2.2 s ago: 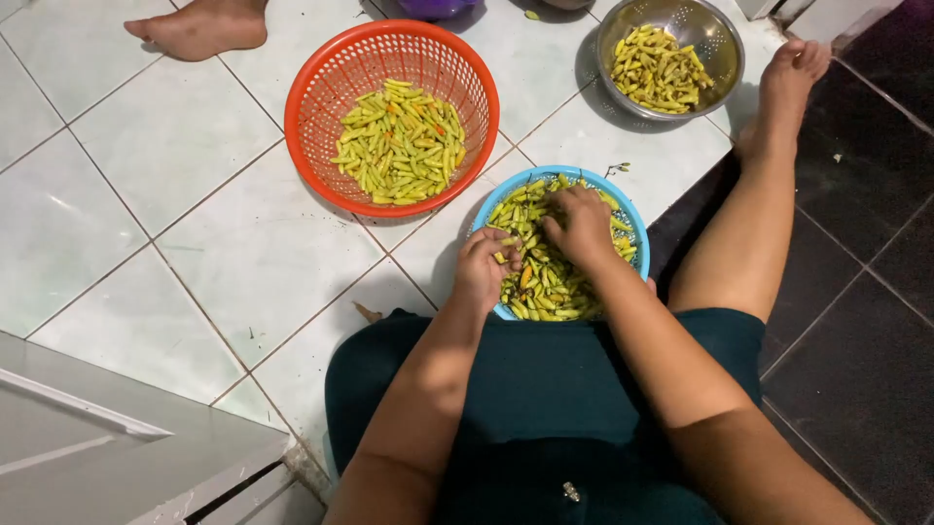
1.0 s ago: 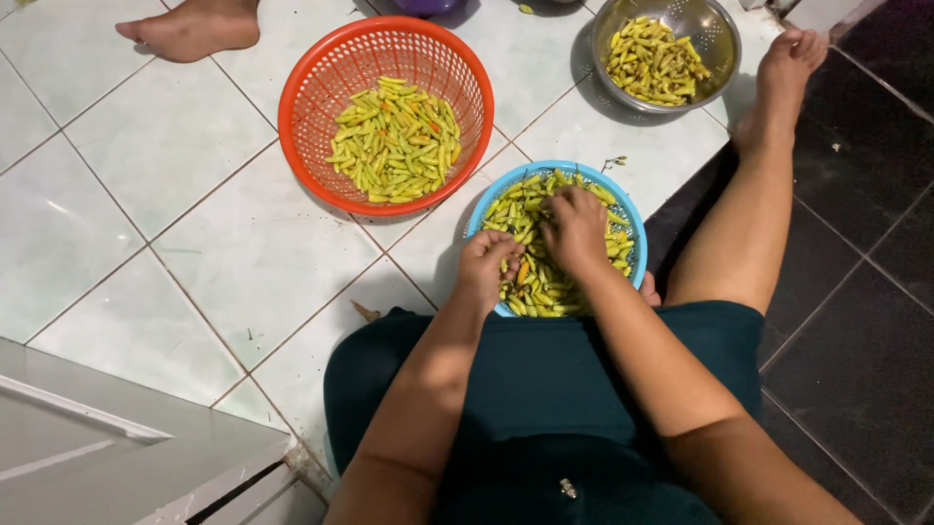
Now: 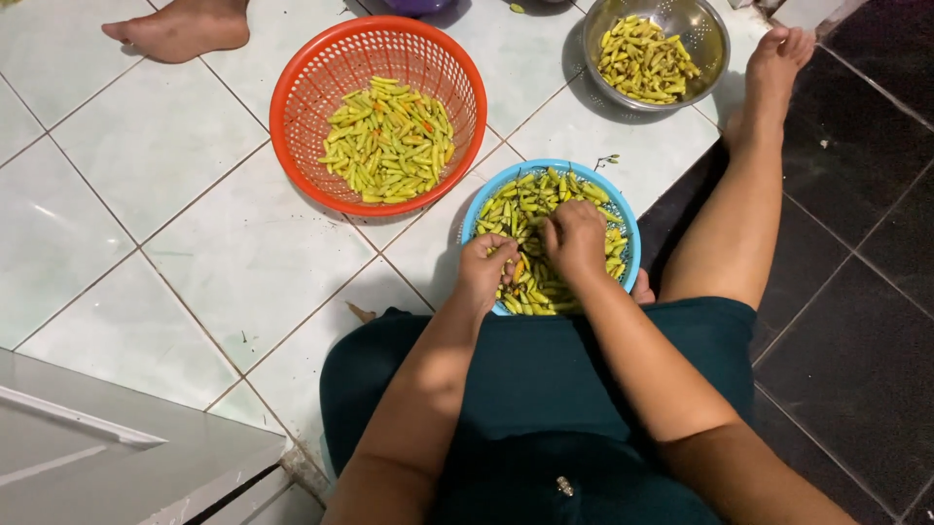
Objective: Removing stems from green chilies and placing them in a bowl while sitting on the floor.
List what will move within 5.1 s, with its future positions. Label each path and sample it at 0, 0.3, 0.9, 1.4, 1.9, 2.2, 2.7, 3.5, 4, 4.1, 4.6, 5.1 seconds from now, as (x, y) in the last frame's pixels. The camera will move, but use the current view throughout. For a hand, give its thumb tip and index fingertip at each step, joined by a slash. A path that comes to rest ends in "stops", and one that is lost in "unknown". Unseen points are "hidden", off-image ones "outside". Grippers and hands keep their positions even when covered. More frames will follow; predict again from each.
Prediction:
handful of green chilies: (505, 267) (502, 257) (496, 248) (508, 260) (497, 254) (494, 256) (506, 266) (508, 257) (504, 263) (502, 260) (499, 260) (509, 266)
left hand: (513, 242)/(514, 244) (504, 231)/(511, 237) (492, 230)/(501, 223) (521, 244)/(520, 241) (494, 232)/(496, 235) (493, 234)/(497, 233) (519, 245)/(515, 247) (521, 252)/(521, 250) (514, 234)/(516, 234) (505, 234)/(510, 228) (501, 238)/(503, 230) (519, 243)/(521, 240)
right hand: (542, 221)/(554, 227) (522, 239)/(530, 242) (542, 218)/(546, 212) (537, 257)/(543, 254) (557, 237)/(562, 221) (532, 247)/(538, 241) (529, 254)/(535, 249) (544, 230)/(549, 227) (614, 134)/(622, 114) (662, 89)/(668, 71) (563, 230)/(569, 215) (562, 236)/(569, 225)

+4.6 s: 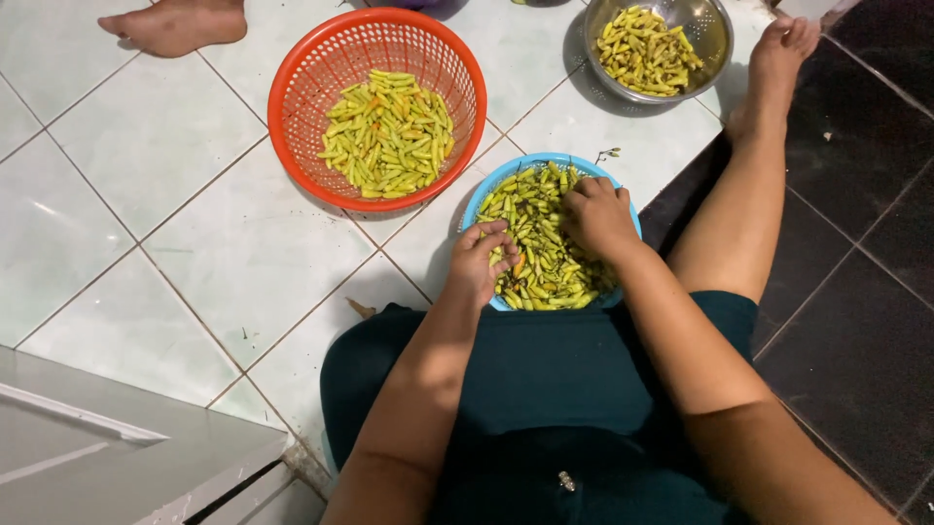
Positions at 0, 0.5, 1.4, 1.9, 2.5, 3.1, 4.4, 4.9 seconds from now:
handful of green chilies: (499, 255) (509, 261) (516, 256) (512, 262) (518, 256) (514, 260) (538, 275) (463, 285)
left hand: (501, 232)/(503, 225) (519, 238)/(521, 235) (536, 255)/(528, 253) (521, 236)/(526, 240) (537, 249)/(534, 253) (515, 236)/(527, 243) (567, 257)/(557, 256) (464, 262)/(466, 248)
right hand: (563, 225)/(569, 209) (562, 231)/(569, 220) (536, 233)/(547, 238) (579, 192)/(587, 192) (547, 243)/(550, 242) (602, 211)/(606, 206) (583, 248)/(592, 258) (580, 245)/(586, 219)

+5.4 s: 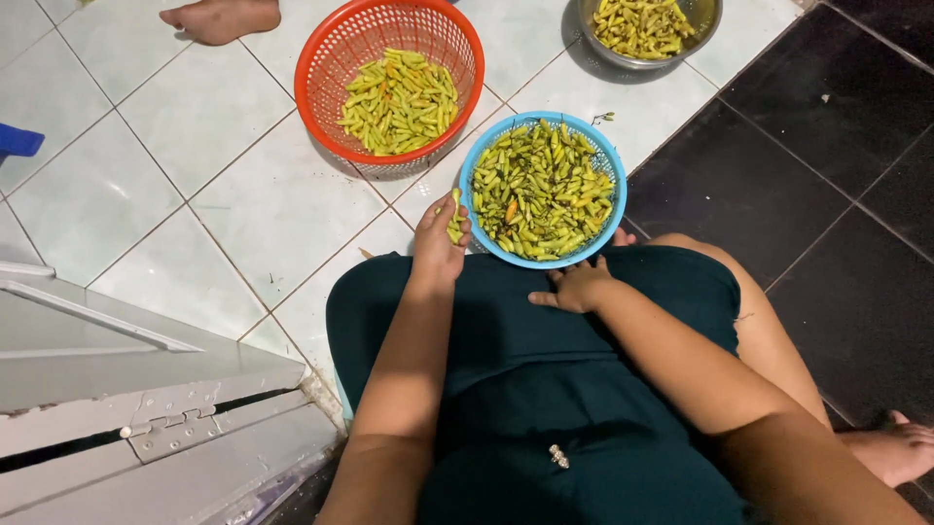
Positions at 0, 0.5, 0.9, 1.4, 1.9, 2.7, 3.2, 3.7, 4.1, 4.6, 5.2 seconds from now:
handful of green chilies: (457, 220) (410, 165) hidden hidden hidden hidden hidden hidden hidden hidden hidden
left hand: (449, 200)/(454, 191) (384, 143)/(400, 141) (480, 186)/(439, 161) (477, 218)/(450, 174) (534, 291)/(527, 278) (535, 246)/(539, 248) (514, 237)/(527, 250) (505, 243)/(517, 253) (512, 228)/(507, 222) (525, 220)/(521, 220) (546, 249)/(539, 239)
right hand: (523, 298)/(549, 275) (587, 241)/(585, 224) (579, 200)/(582, 200) (568, 222)/(570, 214) (574, 227)/(579, 226) (555, 237)/(559, 243) (555, 228)/(558, 212) (557, 240)/(562, 228) (574, 215)/(577, 209) (573, 202)/(573, 211) (544, 231)/(547, 233)

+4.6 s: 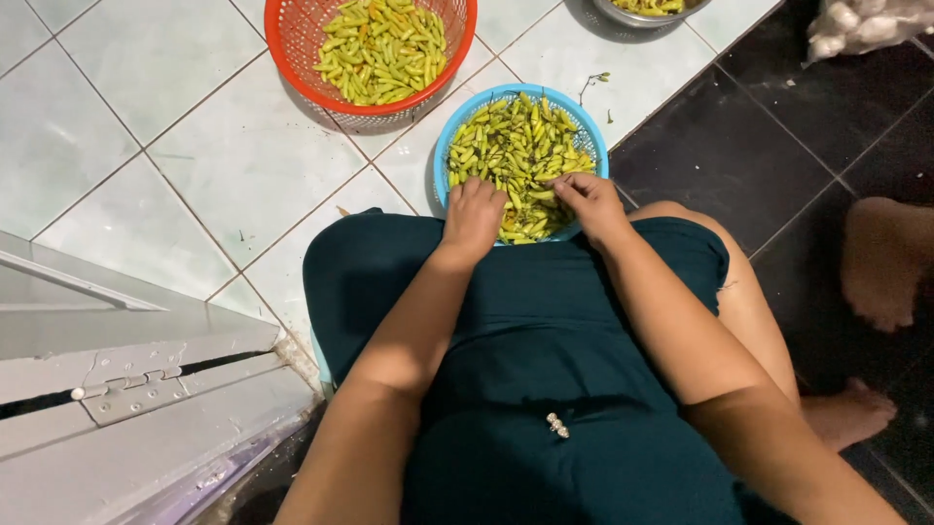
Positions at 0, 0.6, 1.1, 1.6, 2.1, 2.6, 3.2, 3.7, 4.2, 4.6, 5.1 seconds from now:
handful of green chilies: hidden (506, 229) (484, 220) (477, 210) (485, 220) (460, 217) (469, 213) (461, 213) (475, 213) (469, 213) (473, 222)
left hand: (504, 203)/(500, 202) (525, 234)/(518, 222) (479, 201)/(495, 200) (489, 208)/(492, 202) (499, 216)/(502, 214) (463, 203)/(458, 199) (487, 205)/(481, 212) (462, 198)/(459, 204) (495, 210)/(493, 209) (488, 205)/(489, 213) (473, 199)/(482, 206)
right hand: (555, 186)/(555, 195) (524, 216)/(526, 218) (597, 144)/(644, 99) (521, 217)/(531, 215) (517, 215)/(528, 225) (506, 239)/(511, 226) (508, 217)/(512, 215) (512, 200)/(516, 189) (502, 206)/(507, 206) (497, 197)/(506, 206) (514, 201)/(523, 173)

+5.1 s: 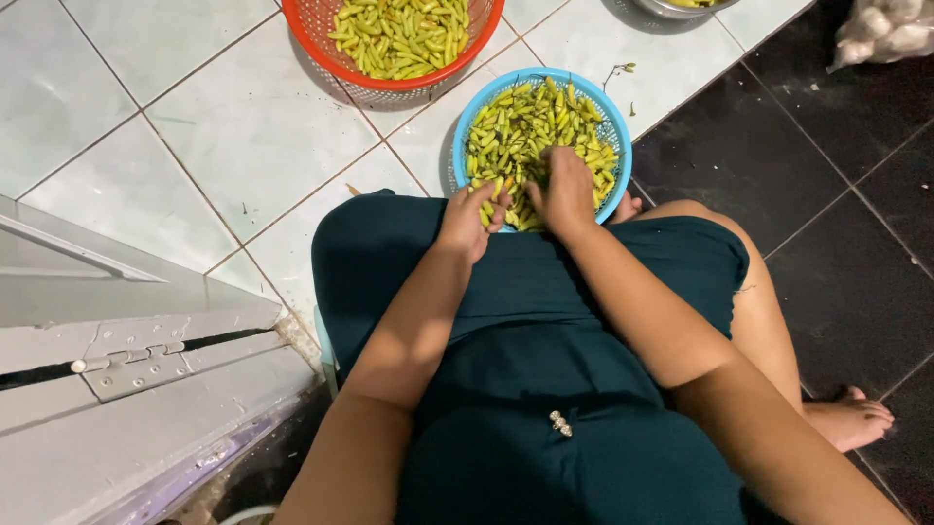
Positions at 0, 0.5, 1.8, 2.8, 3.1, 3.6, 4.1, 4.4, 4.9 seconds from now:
handful of green chilies: (489, 206) (475, 197) (491, 194) (485, 196) (491, 189) (497, 195) (473, 199) (472, 195) (497, 201)
left hand: (491, 182)/(500, 190) (479, 176)/(482, 177) (511, 188)/(510, 192) (508, 186)/(499, 185) (510, 188)/(506, 187) (517, 194)/(512, 193) (468, 177)/(471, 175) (473, 172)/(470, 175) (511, 191)/(508, 187)
right hand: (531, 186)/(543, 157) (511, 218)/(518, 203) (534, 187)/(540, 196) (536, 228)/(544, 207) (539, 204)/(547, 201) (538, 194)/(547, 197) (506, 168)/(511, 154) (508, 173)/(508, 163) (531, 190)/(536, 179)

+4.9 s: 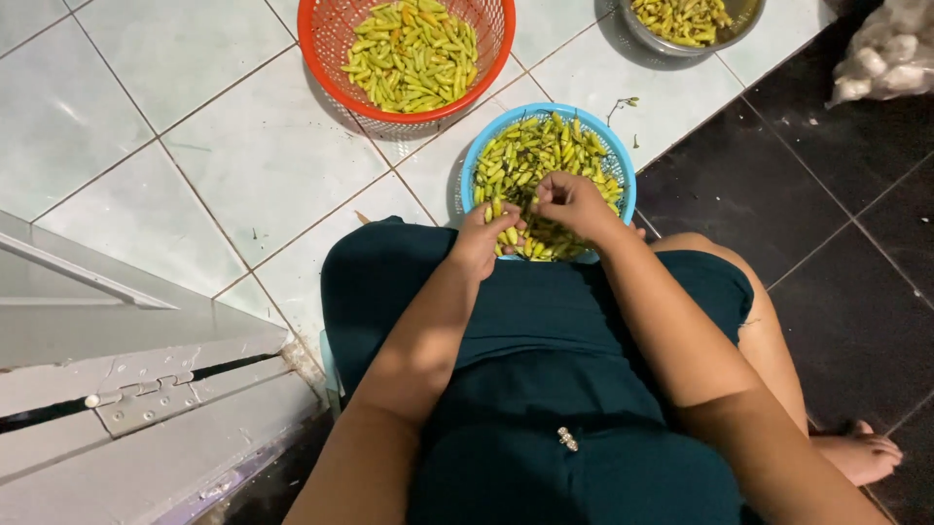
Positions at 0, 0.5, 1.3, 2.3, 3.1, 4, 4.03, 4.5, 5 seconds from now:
left hand: (517, 214)/(515, 210) (519, 215)/(516, 214) (398, 23)/(386, 41) (520, 210)/(513, 190) (518, 211)/(518, 210) (481, 186)/(488, 187) (481, 186)/(488, 188) (493, 193)/(497, 192) (529, 226)/(529, 223)
right hand: (536, 212)/(541, 202) (531, 209)/(535, 211) (536, 212)/(534, 197) (528, 212)/(534, 210) (542, 194)/(547, 202) (571, 143)/(569, 131) (558, 165)/(557, 154) (541, 200)/(543, 192) (539, 220)/(539, 223)

